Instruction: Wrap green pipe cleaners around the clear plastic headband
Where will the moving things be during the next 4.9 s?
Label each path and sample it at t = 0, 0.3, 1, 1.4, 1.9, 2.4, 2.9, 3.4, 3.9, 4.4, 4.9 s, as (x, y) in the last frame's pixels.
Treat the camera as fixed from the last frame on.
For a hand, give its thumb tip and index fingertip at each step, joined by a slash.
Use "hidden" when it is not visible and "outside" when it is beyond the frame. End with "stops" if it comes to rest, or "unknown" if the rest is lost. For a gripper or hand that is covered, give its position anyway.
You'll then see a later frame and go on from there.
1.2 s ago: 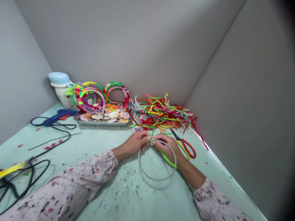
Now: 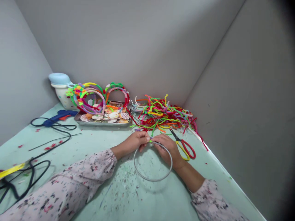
green pipe cleaner: (151, 141) (150, 142) (158, 134) (155, 134) (161, 135) stops
left hand: (152, 139)/(148, 143) (152, 139)/(148, 143) (149, 133)/(146, 136) (149, 134)/(146, 135) (152, 138)/(149, 139) (152, 139)/(150, 144) (152, 140)/(150, 144) stops
right hand: (154, 143)/(150, 142) (154, 145)/(149, 142) (160, 136)/(158, 131) (162, 133)/(155, 137) (156, 141)/(152, 140) (156, 141)/(152, 139) (155, 141)/(151, 139) (155, 141)/(151, 141) (154, 141)/(150, 141) (155, 140)/(153, 143) (154, 140)/(152, 144)

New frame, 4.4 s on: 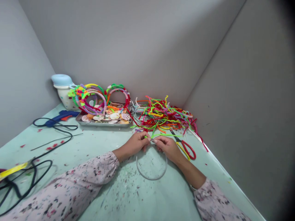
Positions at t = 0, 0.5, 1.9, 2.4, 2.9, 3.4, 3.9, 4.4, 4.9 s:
green pipe cleaner: (160, 134) (161, 135) (163, 139) (163, 138) (163, 139) (163, 138) (163, 140) stops

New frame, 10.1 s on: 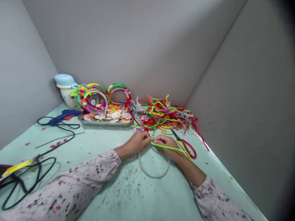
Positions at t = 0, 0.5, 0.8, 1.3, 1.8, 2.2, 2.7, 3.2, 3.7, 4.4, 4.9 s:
green pipe cleaner: (168, 147) (168, 147) (168, 148) (162, 153) stops

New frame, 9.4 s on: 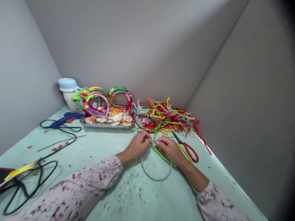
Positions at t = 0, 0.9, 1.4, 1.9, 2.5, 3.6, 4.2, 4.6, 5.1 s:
clear plastic headband: (158, 180) (160, 185) (162, 184) (161, 177) (159, 180) (165, 169) (165, 161) (166, 161) (175, 160)
green pipe cleaner: (162, 156) (164, 160) (164, 161) (161, 158) (159, 161) (161, 161) (160, 157) (159, 156) (153, 157)
left hand: (151, 140)/(151, 140) (152, 142)/(154, 142) (153, 142)/(153, 143) (147, 131)/(151, 136) (155, 142)/(151, 145) (155, 144)/(151, 147) (154, 143)/(152, 145) stops

